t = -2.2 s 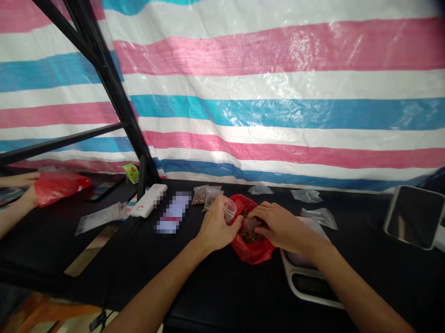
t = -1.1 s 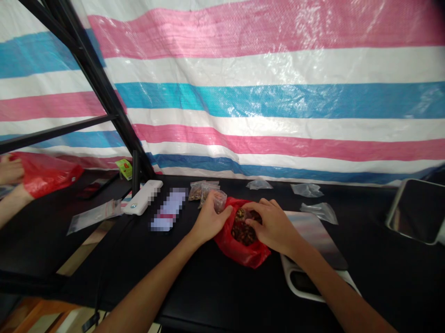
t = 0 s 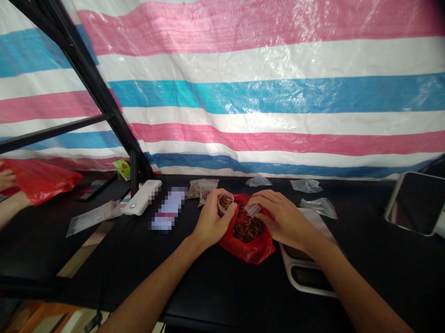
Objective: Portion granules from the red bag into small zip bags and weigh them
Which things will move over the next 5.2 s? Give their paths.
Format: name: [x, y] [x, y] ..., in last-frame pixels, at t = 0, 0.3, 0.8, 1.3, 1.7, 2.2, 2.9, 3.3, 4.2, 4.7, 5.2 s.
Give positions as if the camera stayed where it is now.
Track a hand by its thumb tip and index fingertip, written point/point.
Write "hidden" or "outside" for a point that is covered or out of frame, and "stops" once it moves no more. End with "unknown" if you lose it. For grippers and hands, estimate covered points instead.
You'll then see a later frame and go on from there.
small clear plastic cup: [252, 209] [252, 219] [253, 228] [250, 233] [246, 228] [245, 229] [248, 204] [254, 199] [251, 198] [243, 226] [239, 218]
small clear zip bag: [225, 203] [215, 199] [238, 261] [218, 255] [215, 248] [217, 248] [223, 217] [245, 205] [241, 207] [226, 195] [274, 193]
left hand: [233, 204]/[229, 197] [225, 196]/[220, 191] [248, 257]/[241, 258] [229, 246]/[219, 247] [227, 241]/[217, 236] [228, 240]/[220, 237] [231, 216]/[225, 200] [260, 212]/[258, 186] [258, 211]/[249, 187] [240, 198]/[228, 173] [238, 193]/[231, 174]
right hand: [258, 212]/[247, 207] [259, 222]/[247, 218] [259, 232]/[251, 228] [256, 240]/[245, 231] [250, 235]/[240, 229] [249, 233]/[237, 227] [253, 209]/[246, 199] [261, 206]/[247, 193] [263, 207]/[249, 194] [246, 226]/[240, 203] [271, 203]/[273, 186]

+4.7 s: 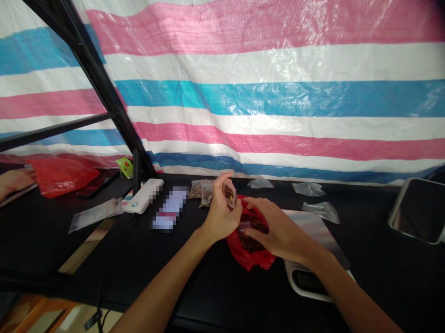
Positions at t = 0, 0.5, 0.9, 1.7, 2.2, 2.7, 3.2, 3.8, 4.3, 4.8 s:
red plastic bag of granules: [249, 240] [249, 240] [248, 236] [243, 228] [238, 225] [233, 225] [227, 223] [243, 231] [240, 232] [240, 234]
small clear zip bag: [229, 196] [277, 196] [308, 230] [313, 233] [313, 233] [313, 233] [313, 233] [301, 225] [288, 216] [264, 218]
left hand: [242, 199]/[230, 174] [240, 194]/[234, 176] [225, 198]/[234, 188] [219, 211]/[224, 209] [214, 204]/[215, 205] [212, 201]/[212, 204] [219, 197]/[218, 197] [239, 211]/[236, 213] [230, 193]/[231, 198] [237, 203]/[237, 206]
right hand: [248, 228]/[242, 204] [273, 206]/[275, 188] [302, 232]/[300, 206] [291, 246]/[257, 241] [262, 202]/[253, 200] [241, 257]/[235, 258] [245, 221]/[237, 217] [299, 232]/[291, 205] [285, 219]/[275, 200] [262, 221]/[252, 207]

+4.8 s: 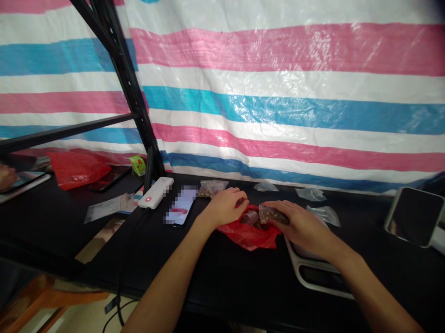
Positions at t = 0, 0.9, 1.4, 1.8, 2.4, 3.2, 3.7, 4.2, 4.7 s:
red plastic bag of granules: [251, 230] [253, 231] [252, 230] [252, 220] [252, 227] [252, 226] [252, 226] [252, 226] [259, 226]
small clear zip bag: [273, 216] [282, 219] [304, 227] [307, 230] [312, 234] [319, 212] [271, 210] [310, 206] [311, 231]
left hand: [248, 201]/[247, 204] [257, 214]/[254, 211] [254, 205]/[247, 211] [247, 202]/[251, 203] [243, 189]/[247, 191] [238, 182]/[242, 191] [237, 183]/[242, 192] [234, 204]/[238, 201] [249, 206]/[251, 190]
right hand: [271, 218]/[262, 206] [280, 221]/[270, 209] [306, 235]/[295, 209] [285, 210]/[275, 204] [341, 236]/[316, 206] [309, 216]/[304, 198] [268, 209]/[262, 204] [302, 209]/[300, 194] [324, 218]/[316, 207]

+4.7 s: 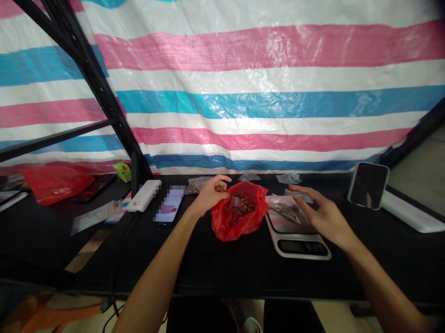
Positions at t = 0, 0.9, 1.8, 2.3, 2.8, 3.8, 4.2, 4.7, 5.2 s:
small clear plastic cup: [236, 202] [236, 202] [236, 202] [236, 200] [236, 199] [244, 200] [239, 183] [240, 176] [245, 202]
small clear zip bag: [285, 209] [285, 209] [269, 183] [230, 189] [212, 179] [221, 187] [229, 191] [227, 190] [228, 198]
left hand: [231, 195]/[232, 181] [214, 181]/[221, 180] [234, 189]/[235, 180] [240, 195]/[239, 181] [222, 179]/[219, 177] [232, 191]/[228, 187] [238, 196]/[234, 193] [239, 192]/[233, 190] [234, 206]/[230, 200]
right hand: [294, 197]/[289, 188] [314, 199]/[308, 199] [269, 186]/[275, 177] [237, 191]/[233, 189] [237, 201]/[237, 203] [240, 201]/[240, 204] [242, 181]/[241, 177] [245, 182]/[239, 173] [241, 203]/[243, 201]

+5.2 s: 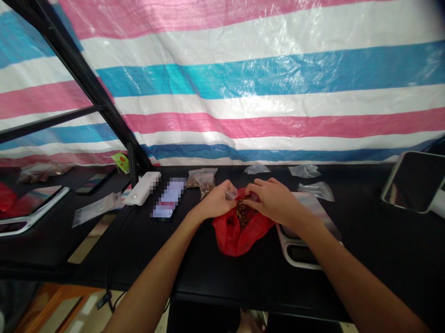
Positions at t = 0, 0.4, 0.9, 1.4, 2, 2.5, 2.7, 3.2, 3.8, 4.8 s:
small clear plastic cup: [250, 198] [253, 204] [250, 201] [247, 184] [247, 176] [244, 200] stops
small clear zip bag: [231, 194] [225, 189] [224, 186] [232, 188] [232, 189] [228, 184] [233, 188] [233, 188] [255, 198] [257, 199]
left hand: [237, 202]/[234, 195] [229, 196]/[229, 192] [234, 192]/[231, 189] [243, 195]/[240, 187] [243, 192]/[239, 185] [234, 183]/[233, 179] [229, 172]/[236, 175] [225, 164]/[240, 174] [212, 170]/[218, 170] [217, 172]/[223, 175]
right hand: [246, 199]/[248, 197] [254, 208]/[248, 205] [249, 204]/[249, 200] [249, 188]/[245, 182] [251, 182]/[250, 171] [249, 191]/[243, 180] [231, 202]/[232, 180] [228, 200]/[230, 182] [263, 201]/[255, 197] [250, 201]/[246, 197]

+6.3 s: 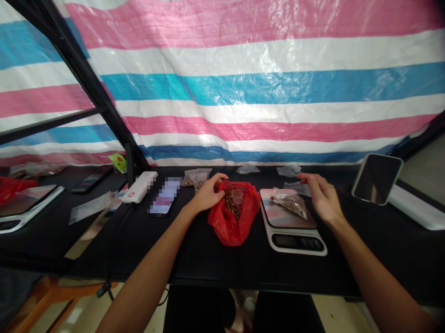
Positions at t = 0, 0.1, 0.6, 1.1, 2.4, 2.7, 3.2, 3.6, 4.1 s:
small clear zip bag: [289, 203] [289, 203] [286, 200] [279, 196] [269, 195] [287, 203] stops
left hand: [223, 192]/[229, 180] [223, 188]/[228, 178] [213, 173]/[218, 172] [212, 173]/[218, 173] [210, 173]/[216, 173] [210, 174]/[217, 174] [210, 174]/[216, 175] stops
right hand: [307, 177]/[295, 178] [303, 179]/[291, 182] [285, 199]/[280, 182] [273, 200]/[268, 183] [261, 198]/[255, 184] [286, 201]/[276, 179] [299, 180]/[296, 178] [299, 180]/[295, 180] [283, 205]/[280, 190]

